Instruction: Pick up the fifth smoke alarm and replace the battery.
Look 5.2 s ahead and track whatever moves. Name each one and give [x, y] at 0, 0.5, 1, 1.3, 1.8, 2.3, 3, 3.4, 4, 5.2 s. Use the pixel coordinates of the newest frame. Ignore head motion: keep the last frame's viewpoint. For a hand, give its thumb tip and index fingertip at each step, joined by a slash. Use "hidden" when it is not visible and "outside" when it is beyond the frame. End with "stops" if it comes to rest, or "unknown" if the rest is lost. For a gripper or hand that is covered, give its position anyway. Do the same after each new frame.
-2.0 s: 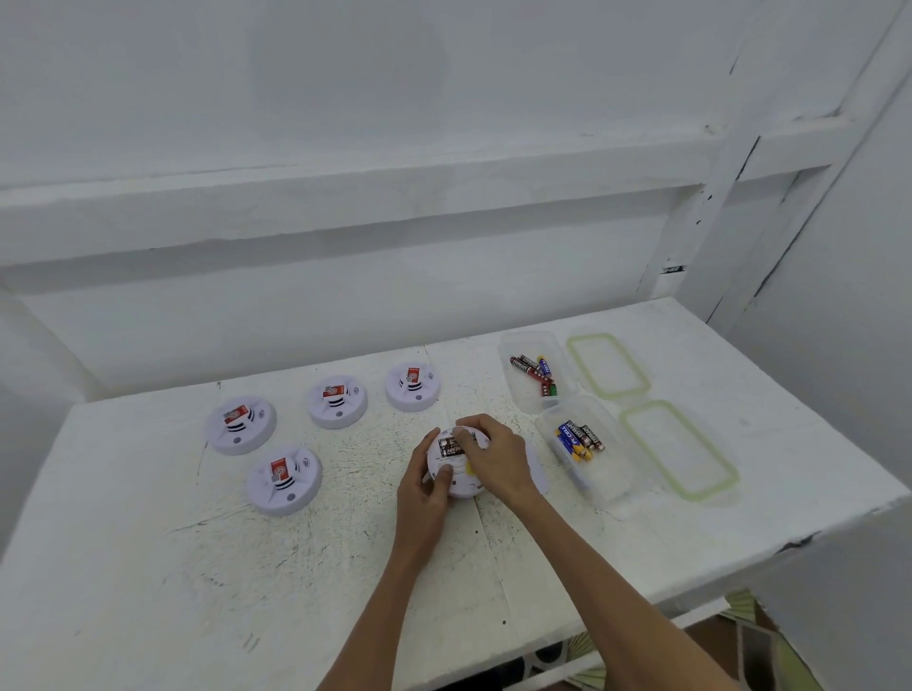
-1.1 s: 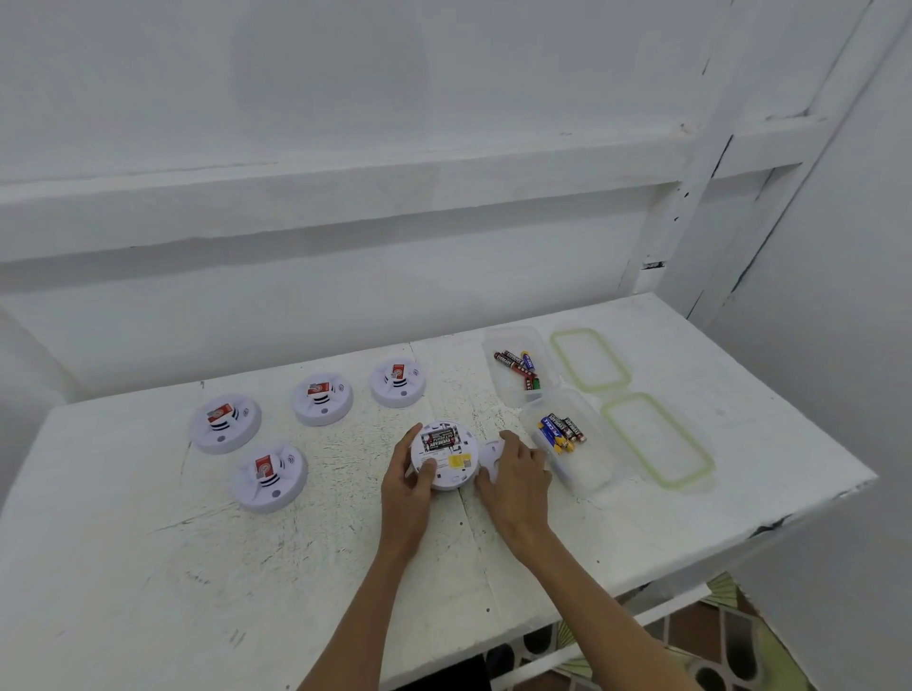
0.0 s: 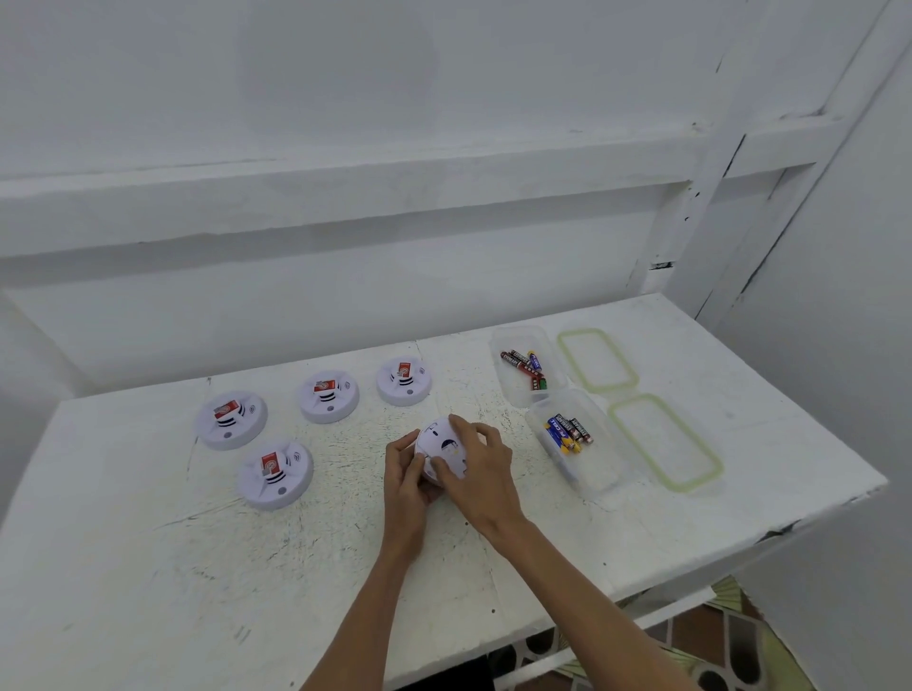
white round smoke alarm: [445, 456] [446, 458] [447, 456] [448, 456] [456, 448] [468, 450] stops
white round alarm back plate: [445, 447] [446, 449] [448, 449] [450, 449] [463, 436] hidden hidden hidden hidden hidden
left hand: [418, 455]/[420, 436] [423, 451]/[417, 431] [425, 451]/[419, 436] [425, 447]/[421, 436] [423, 473]/[424, 435] [461, 470]/[439, 428] [465, 470]/[437, 430] [464, 467]/[438, 426] [460, 469]/[434, 426] [437, 454]/[433, 428]
right hand: [435, 457]/[453, 416] [443, 483]/[471, 443] [454, 483]/[472, 445] [452, 483]/[472, 446] [474, 466]/[477, 445] [494, 452]/[486, 456] [496, 448]/[487, 452] stops

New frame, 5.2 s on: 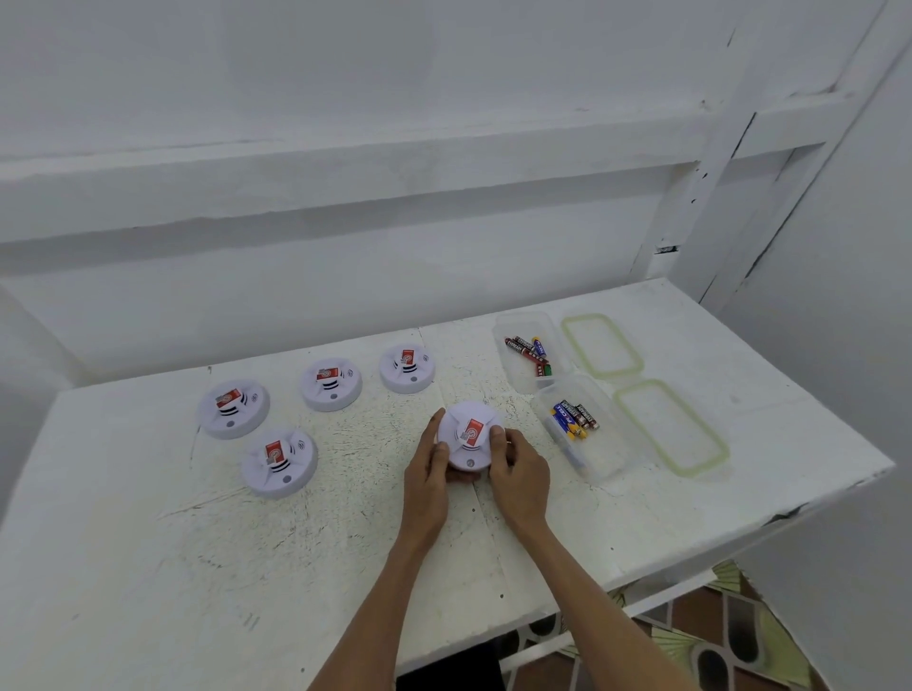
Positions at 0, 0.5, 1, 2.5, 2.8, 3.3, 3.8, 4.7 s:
white round smoke alarm: [470, 435] [470, 435] [470, 435] [469, 434] [469, 436] [441, 428] [398, 425] [405, 421]
left hand: [443, 441]/[438, 415] [443, 441]/[438, 415] [440, 443]/[437, 415] [442, 441]/[440, 412] [442, 442]/[439, 414] [449, 452]/[414, 417] [412, 445]/[381, 411] [445, 428]/[399, 397]
right hand: [498, 429]/[491, 444] [498, 430]/[490, 443] [498, 430]/[490, 441] [497, 431]/[492, 449] [497, 431]/[493, 453] [466, 417]/[463, 432] [424, 413]/[424, 403] [449, 397]/[449, 386]

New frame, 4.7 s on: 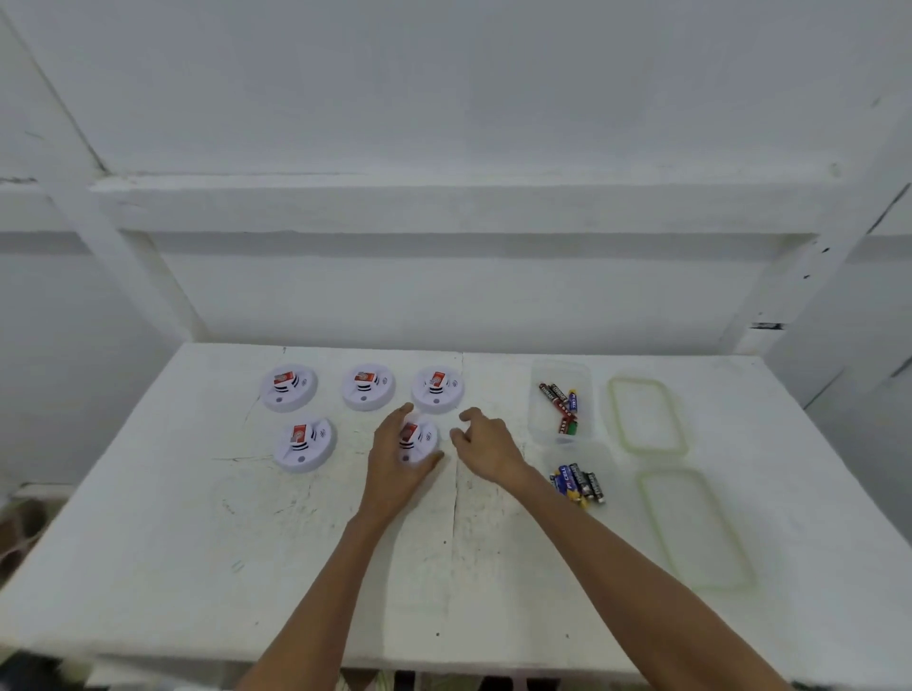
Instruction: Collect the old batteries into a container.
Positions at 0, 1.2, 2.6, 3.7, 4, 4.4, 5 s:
small green-rimmed lid: [646, 416] [646, 415] [573, 386] [574, 375] [574, 382] stops
small clear battery container: [561, 405] [568, 404] [572, 396] [574, 383] [575, 388] stops
left hand: [442, 457]/[411, 416] [546, 426]/[538, 396] [553, 408]/[531, 389] [551, 389]/[545, 319] [551, 394]/[560, 354] [553, 388]/[553, 360] [567, 467]/[557, 463]
right hand: [456, 429]/[463, 418] [646, 439]/[691, 429] [593, 393]/[615, 392] [576, 431]/[598, 386] [581, 430]/[603, 371] [578, 427]/[604, 369] [667, 479]/[728, 466]

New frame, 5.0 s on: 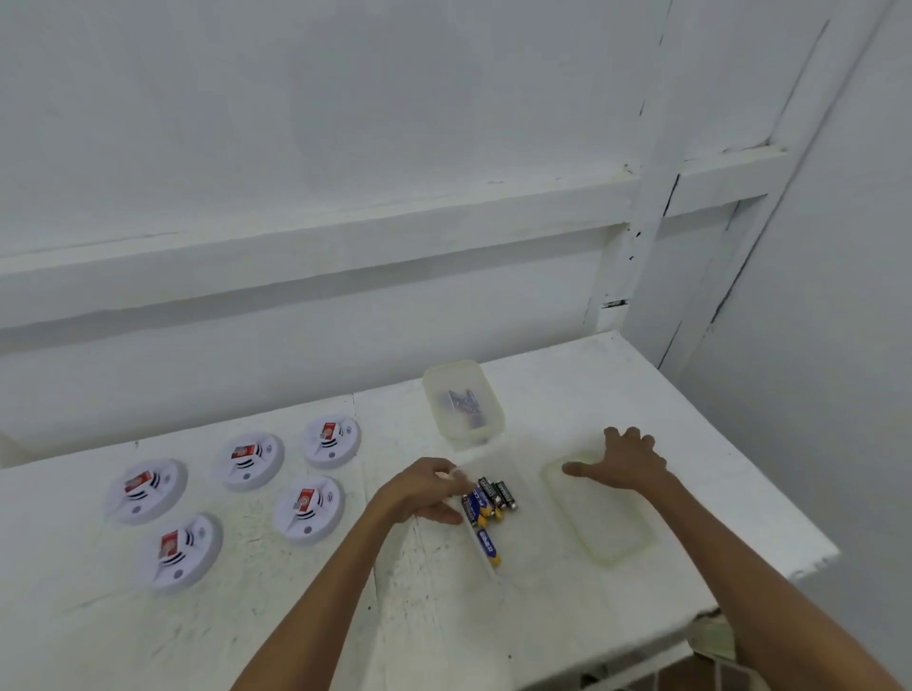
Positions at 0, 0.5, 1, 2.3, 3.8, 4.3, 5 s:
large green-rimmed lid: [597, 507] [591, 491] [510, 489] [515, 513] [515, 527] [517, 528] [517, 517]
large clear battery container: [504, 519] [505, 509] [505, 511] [515, 521] [514, 535] [516, 536] [517, 526]
left hand: [474, 486]/[466, 483] [467, 477]/[459, 471] [449, 438]/[471, 471] [483, 507]/[466, 511] [475, 524]/[471, 514] [473, 522]/[470, 519] [480, 519]/[469, 516]
right hand: [564, 468]/[611, 438] [585, 486]/[615, 467] [471, 494]/[492, 471] [522, 500]/[540, 490] [531, 506]/[546, 514] [535, 506]/[544, 507] [536, 493]/[545, 495]

